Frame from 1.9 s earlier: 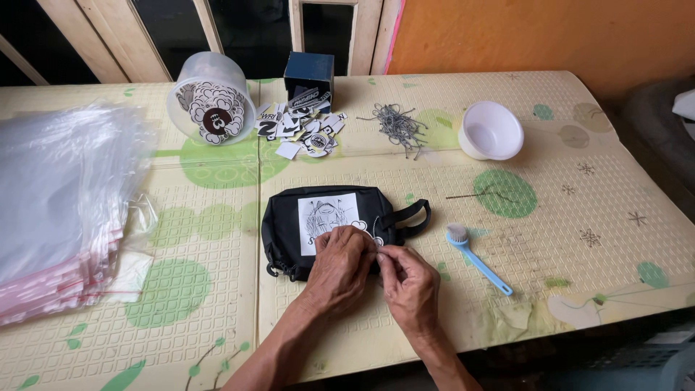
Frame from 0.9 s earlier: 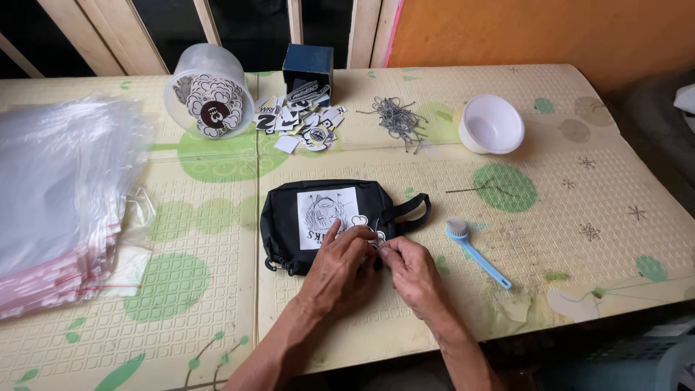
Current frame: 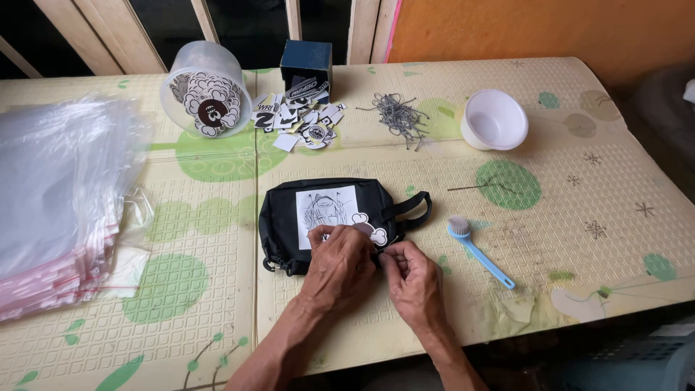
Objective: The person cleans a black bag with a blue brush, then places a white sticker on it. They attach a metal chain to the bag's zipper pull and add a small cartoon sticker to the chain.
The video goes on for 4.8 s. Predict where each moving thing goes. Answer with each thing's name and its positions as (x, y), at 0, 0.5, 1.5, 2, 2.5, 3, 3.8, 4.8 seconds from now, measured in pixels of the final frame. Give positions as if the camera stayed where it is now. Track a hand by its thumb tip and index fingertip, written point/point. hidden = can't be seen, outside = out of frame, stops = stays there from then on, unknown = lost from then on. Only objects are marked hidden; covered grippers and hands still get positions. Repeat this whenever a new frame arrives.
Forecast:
left hand: (358, 255)/(364, 253) (366, 244)/(367, 245) (357, 248)/(360, 242) (331, 227)/(319, 210) (292, 260)/(278, 234) (279, 185)/(270, 190) (277, 183)/(268, 188) (264, 166)/(267, 167)
right hand: (385, 257)/(385, 260) (384, 257)/(386, 259) (392, 272)/(385, 276) (364, 252)/(364, 234) (350, 243)/(359, 236) (328, 122)/(319, 121) (318, 104)/(313, 108) (314, 147)/(313, 150)

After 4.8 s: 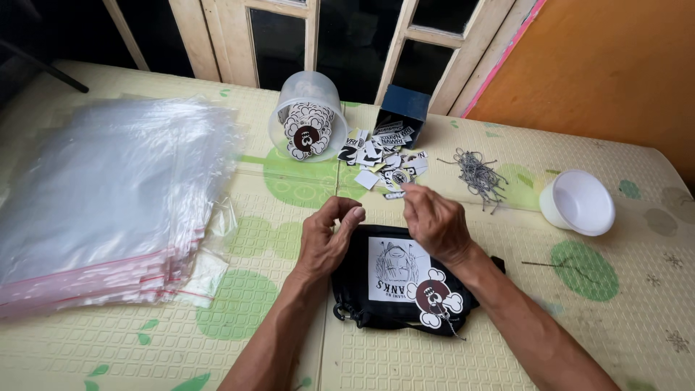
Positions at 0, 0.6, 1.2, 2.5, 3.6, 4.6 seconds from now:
black zip pouch with white illustrated label: (401, 278) (401, 278) (401, 278) (403, 279) (399, 285) (435, 303)
black and white CHIPIND sticker: (395, 194) (393, 239) (401, 250) (412, 297) stops
left hand: (363, 208)/(362, 208) (373, 232)/(379, 231) (379, 240)/(386, 231) (363, 251)/(356, 226) (366, 248)/(356, 230) (131, 217)/(128, 224)
right hand: (407, 197)/(406, 200) (404, 241)/(400, 234) (405, 256)/(402, 253) (443, 265)/(446, 249) (448, 269)/(444, 258) (492, 297)/(487, 279)

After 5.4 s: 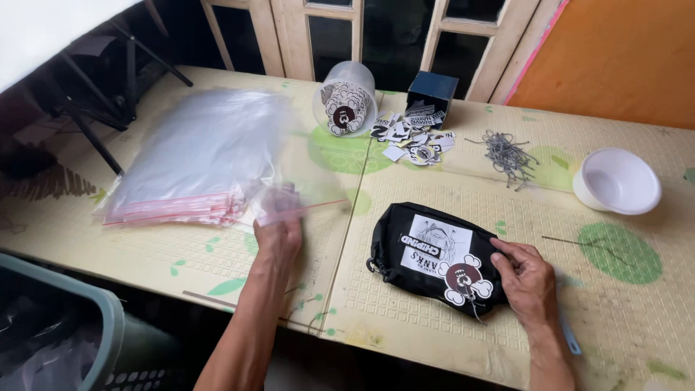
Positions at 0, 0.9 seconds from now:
clear plastic zip bag: (295, 185) (299, 205)
left hand: (279, 187)/(277, 190) (335, 219)/(335, 223)

